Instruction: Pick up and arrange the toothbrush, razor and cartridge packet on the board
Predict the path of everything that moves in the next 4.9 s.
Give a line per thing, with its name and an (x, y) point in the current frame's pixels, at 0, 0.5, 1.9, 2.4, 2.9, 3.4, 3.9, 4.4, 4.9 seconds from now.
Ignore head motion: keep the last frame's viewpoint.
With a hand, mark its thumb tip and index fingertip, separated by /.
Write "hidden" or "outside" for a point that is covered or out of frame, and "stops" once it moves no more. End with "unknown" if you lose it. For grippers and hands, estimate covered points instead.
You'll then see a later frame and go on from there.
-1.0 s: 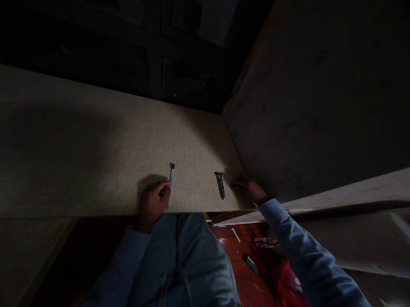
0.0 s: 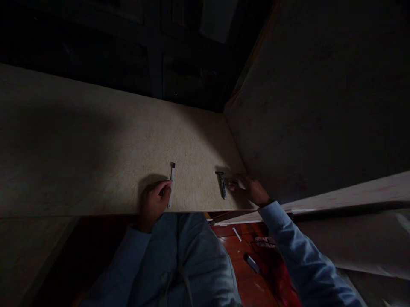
black and silver razor handle: (222, 185) (222, 185) (222, 185) (222, 185) (222, 185) (221, 183) (179, 185) (159, 187) (159, 181)
clear cartridge packet: (229, 182) (204, 181) (183, 185) stops
left hand: (169, 187)/(173, 183) (169, 187)/(174, 184) (182, 195)/(188, 194) (182, 194)/(187, 192) (180, 193)/(186, 191) (179, 192)/(184, 186) (169, 184)/(171, 190) (160, 180)/(164, 183) (159, 174)/(162, 178)
right hand: (232, 188)/(230, 178) (202, 192)/(199, 183) (187, 186)/(183, 187) (188, 185)/(182, 186) (202, 182)/(198, 180) (220, 185)/(220, 186) (180, 191)/(179, 185) (184, 194)/(182, 189) (202, 193)/(198, 191)

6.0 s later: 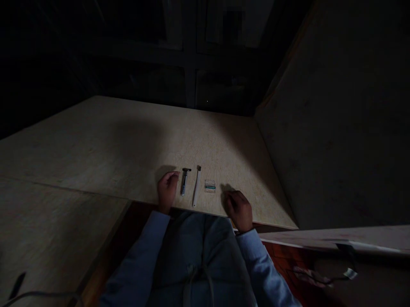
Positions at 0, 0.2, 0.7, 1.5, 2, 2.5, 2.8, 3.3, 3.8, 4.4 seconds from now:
black and silver razor handle: (184, 182) (184, 182) (184, 182) (184, 182) (184, 179) (172, 182) (188, 181) (201, 197) (203, 210) (207, 210)
left hand: (176, 175)/(178, 174) (179, 175)/(182, 175) (180, 175)/(182, 175) (181, 176)/(183, 174) (187, 180)/(186, 174) (172, 177)/(171, 172) (190, 180)/(187, 171) (204, 182)/(209, 195) (208, 198)/(207, 210) (214, 201)/(208, 216)
right hand: (227, 198)/(223, 194) (227, 198)/(223, 195) (228, 199)/(224, 194) (228, 200)/(224, 196) (229, 199)/(226, 195) (229, 199)/(225, 195) (228, 199)/(225, 195) (234, 193)/(228, 188) (217, 209)/(217, 188) (220, 213)/(221, 191)

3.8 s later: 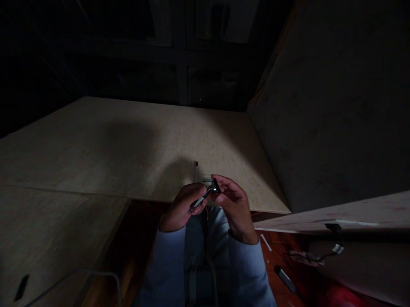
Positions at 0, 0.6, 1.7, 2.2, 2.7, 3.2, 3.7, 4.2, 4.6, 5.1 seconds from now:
white toothbrush with dark bristles: (196, 173) (196, 173) (196, 173) (196, 173) (204, 168) (197, 175) (195, 180) (204, 192) (202, 192) (214, 201)
black and silver razor handle: (202, 199) (205, 199) (228, 187) (225, 182) stops
dark razor blade cartridge: (217, 185) (220, 189) (250, 181) (248, 184) (248, 185) (236, 186) (226, 188) (225, 187) (223, 189) (229, 185)
left hand: (206, 187)/(205, 200) (212, 190)/(207, 205) (229, 187)/(230, 188) (225, 183)/(223, 186) (223, 177)/(218, 176) (194, 183)/(194, 184) (191, 189)/(196, 186) (209, 196)/(211, 193) (205, 192)/(210, 188) (211, 202)/(215, 199)
right hand: (214, 196)/(214, 178) (218, 200)/(218, 181) (247, 187)/(250, 178) (248, 190)/(247, 179) (248, 191)/(246, 180) (237, 191)/(234, 182) (224, 194)/(224, 183) (222, 193)/(226, 181) (218, 199)/(224, 181) (227, 194)/(230, 179)

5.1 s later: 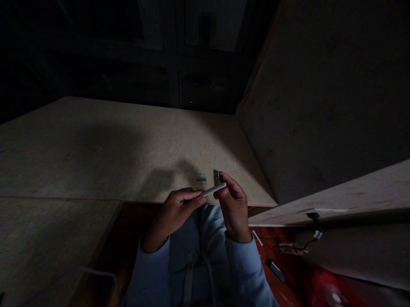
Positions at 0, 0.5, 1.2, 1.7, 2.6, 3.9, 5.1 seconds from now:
white toothbrush with dark bristles: (209, 192) (207, 185) (207, 187) (198, 177) (193, 180) (203, 180) (207, 184)
dark razor blade cartridge: (222, 181) (223, 186) (223, 185) (218, 184) (208, 190) (219, 186) (221, 185)
left hand: (205, 197)/(209, 195) (205, 190)/(206, 190) (205, 191)/(207, 188) (197, 182)/(201, 185) (201, 181)/(200, 195) (202, 184)/(207, 186) (203, 191)/(209, 183)
right hand: (221, 189)/(222, 175) (222, 193)/(223, 178) (226, 193)/(222, 178) (217, 192)/(218, 177) (210, 194)/(211, 192) (219, 194)/(219, 180) (223, 191)/(221, 178)

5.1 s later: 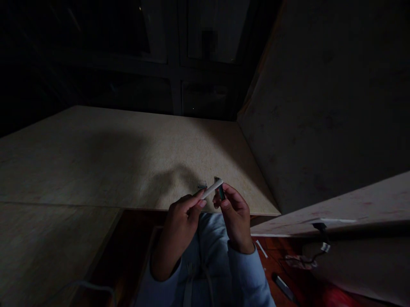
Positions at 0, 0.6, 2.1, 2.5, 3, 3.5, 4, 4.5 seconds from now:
white toothbrush with dark bristles: (208, 192) (204, 193) (197, 185) (206, 186) (228, 197) (242, 192) stops
dark razor blade cartridge: (222, 194) (220, 193) (227, 188) (239, 185) (259, 190) (262, 194) (265, 192) (265, 192)
left hand: (203, 200)/(210, 192) (202, 198)/(207, 193) (197, 190)/(202, 190) (206, 190)/(207, 196) (229, 198)/(227, 197) (241, 191)/(243, 182) (246, 189)/(244, 186) (246, 189)/(244, 185)
right hand: (223, 200)/(222, 186) (221, 201)/(218, 187) (227, 194)/(230, 183) (239, 191)/(241, 182) (259, 195)/(256, 193) (265, 196)/(260, 197) (266, 194)/(261, 193) (266, 193)/(263, 191)

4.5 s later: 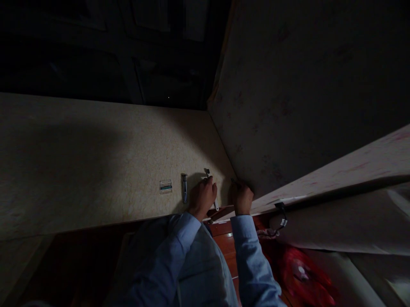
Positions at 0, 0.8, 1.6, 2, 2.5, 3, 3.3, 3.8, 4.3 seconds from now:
clear cartridge packet: (166, 186) (166, 187) (164, 188) (159, 192) stops
left hand: (215, 184)/(213, 179) (168, 194)/(165, 180) (164, 195)/(164, 182) (159, 197)/(160, 186) (160, 194)/(164, 189) (158, 194)/(164, 191) stops
right hand: (235, 184)/(232, 182) (236, 190)/(235, 188) (182, 192)/(186, 184) (183, 193)/(182, 190) (178, 197)/(179, 192) stops

